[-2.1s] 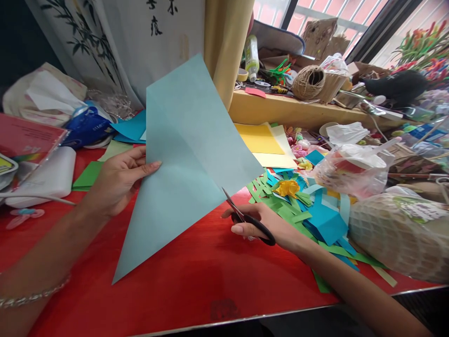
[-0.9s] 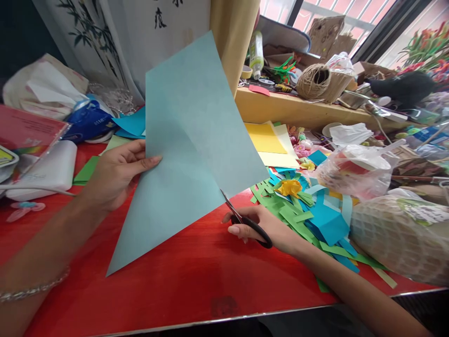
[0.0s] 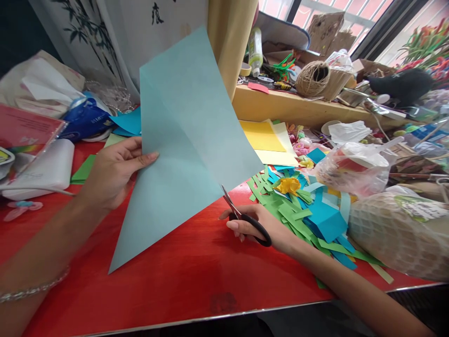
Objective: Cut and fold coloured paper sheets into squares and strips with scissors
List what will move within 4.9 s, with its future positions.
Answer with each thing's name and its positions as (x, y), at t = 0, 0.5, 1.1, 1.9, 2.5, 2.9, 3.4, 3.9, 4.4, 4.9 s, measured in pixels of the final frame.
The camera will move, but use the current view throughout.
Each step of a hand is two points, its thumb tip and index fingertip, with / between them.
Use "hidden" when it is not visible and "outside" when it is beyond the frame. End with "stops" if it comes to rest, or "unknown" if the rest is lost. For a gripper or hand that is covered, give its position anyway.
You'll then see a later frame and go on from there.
light blue paper sheet: (182, 155) (183, 158) (182, 157) (183, 158) (186, 166) (186, 167) (188, 170) (189, 180) (189, 182) (191, 186)
left hand: (161, 153)/(160, 140) (164, 156)/(163, 144) (164, 155)/(162, 143) (164, 156)/(163, 144) (170, 160)/(171, 148) (170, 161)/(171, 148) (173, 162)/(173, 150) (177, 167)/(177, 157) (177, 168)/(176, 159) (180, 170)/(180, 159)
right hand: (225, 228)/(224, 227) (225, 229)/(224, 228) (223, 227)/(225, 228) (223, 226)/(228, 232) (222, 228)/(227, 230) (223, 225)/(227, 230) (222, 227)/(230, 232) (222, 226)/(234, 235) (221, 227)/(236, 236) (221, 226)/(239, 238)

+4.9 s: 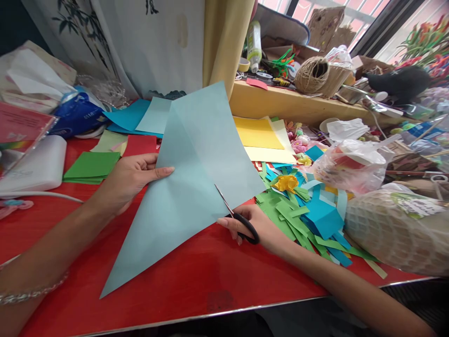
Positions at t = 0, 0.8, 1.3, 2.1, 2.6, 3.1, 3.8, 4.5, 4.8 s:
light blue paper sheet: (187, 184) (188, 187) (189, 189) (191, 194) (191, 196) (192, 199) (193, 204) (193, 209) (193, 213)
left hand: (177, 168)/(177, 157) (177, 170)/(178, 156) (179, 171)/(180, 159) (181, 176)/(184, 165) (182, 178)/(186, 166) (186, 180)/(189, 170) (188, 182)/(191, 173) (190, 186)/(196, 176) (191, 189)/(196, 180)
right hand: (218, 224)/(236, 237) (218, 223)/(236, 237) (219, 224)/(237, 237) (219, 221)/(237, 237) (219, 222)/(237, 237) (219, 222)/(237, 233) (219, 222)/(234, 230) stops

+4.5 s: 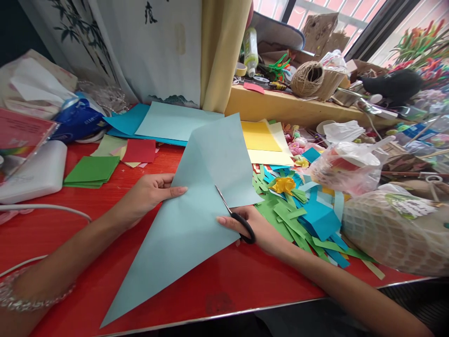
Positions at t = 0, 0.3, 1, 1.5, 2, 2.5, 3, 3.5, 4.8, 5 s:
light blue paper sheet: (192, 212) (191, 216) (192, 218) (192, 220) (194, 226) (195, 229) (198, 234) (199, 237) (199, 247) (200, 248)
left hand: (188, 190)/(194, 180) (189, 192)/(194, 183) (190, 192)/(196, 183) (192, 194)/(197, 186) (194, 199)/(199, 192) (194, 204)/(198, 197) (196, 207)/(201, 201) (197, 210)/(203, 204) (202, 216)/(209, 208) (202, 217)/(209, 209)

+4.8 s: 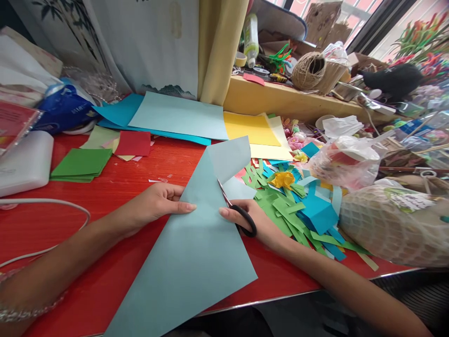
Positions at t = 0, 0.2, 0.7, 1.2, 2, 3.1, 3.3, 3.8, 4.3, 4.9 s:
light blue paper sheet: (197, 242) (198, 243) (200, 249) (200, 251) (201, 252) (201, 262) (201, 264) (201, 264) (200, 266) (201, 272)
black-handled scissors: (234, 208) (234, 208) (235, 208) (235, 209) (229, 216) stops
left hand: (200, 211)/(207, 202) (200, 211)/(208, 203) (201, 215)/(209, 206) (202, 218)/(209, 210) (200, 197)/(206, 194) (204, 200)/(210, 201) (205, 201)/(210, 201) (204, 201)/(208, 203) (204, 202)/(208, 205) (208, 206)/(212, 210)
right hand: (218, 214)/(224, 224) (218, 214)/(222, 223) (218, 215)/(221, 223) (218, 214)/(221, 224) (212, 227)/(219, 232) stops

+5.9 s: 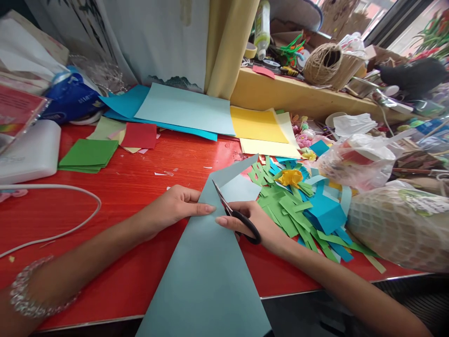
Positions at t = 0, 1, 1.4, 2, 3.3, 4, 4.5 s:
light blue paper sheet: (205, 272) (206, 278) (205, 279) (174, 276) (192, 290) (189, 266) (214, 224)
black-handled scissors: (234, 213) (233, 214) (233, 213) (259, 196) (259, 167) stops
wide light blue paper strip: hidden hidden hidden (212, 176) (215, 180) (229, 208) (207, 176)
left hand: (218, 207)/(223, 210) (221, 213)/(223, 220) (220, 215)/(223, 221) (200, 204)/(197, 204) (209, 201)/(197, 212) (192, 170)/(187, 180) (194, 170)/(197, 160)
right hand: (215, 224)/(231, 229) (216, 225)/(231, 229) (216, 223)/(232, 231) (244, 192)/(237, 202) (230, 207)/(222, 196) (217, 246)/(228, 250) (240, 191)/(240, 201)

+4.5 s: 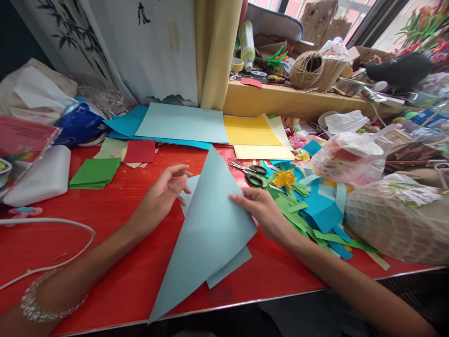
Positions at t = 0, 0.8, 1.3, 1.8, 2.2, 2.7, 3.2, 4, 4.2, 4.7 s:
light blue paper sheet: (208, 229) (216, 232) (192, 255) (195, 266) (191, 253) (188, 229) (189, 225) (194, 227) (198, 230) (222, 192)
left hand: (186, 181)/(191, 171) (192, 209)/(187, 172) (191, 275)/(203, 238) (177, 319)/(190, 240) (168, 266)/(188, 237) (129, 197)/(144, 188) (212, 201)/(201, 198) (214, 198)/(206, 200) (213, 204)/(210, 201) (197, 163)/(197, 166)
right hand: (230, 196)/(233, 206) (263, 172)/(245, 188) (231, 209)/(226, 188) (262, 258)/(237, 247) (253, 266)/(240, 272) (225, 218)/(243, 222) (225, 199)/(237, 205) (235, 186)/(233, 191) (236, 187)/(236, 194) (260, 165)/(260, 175)

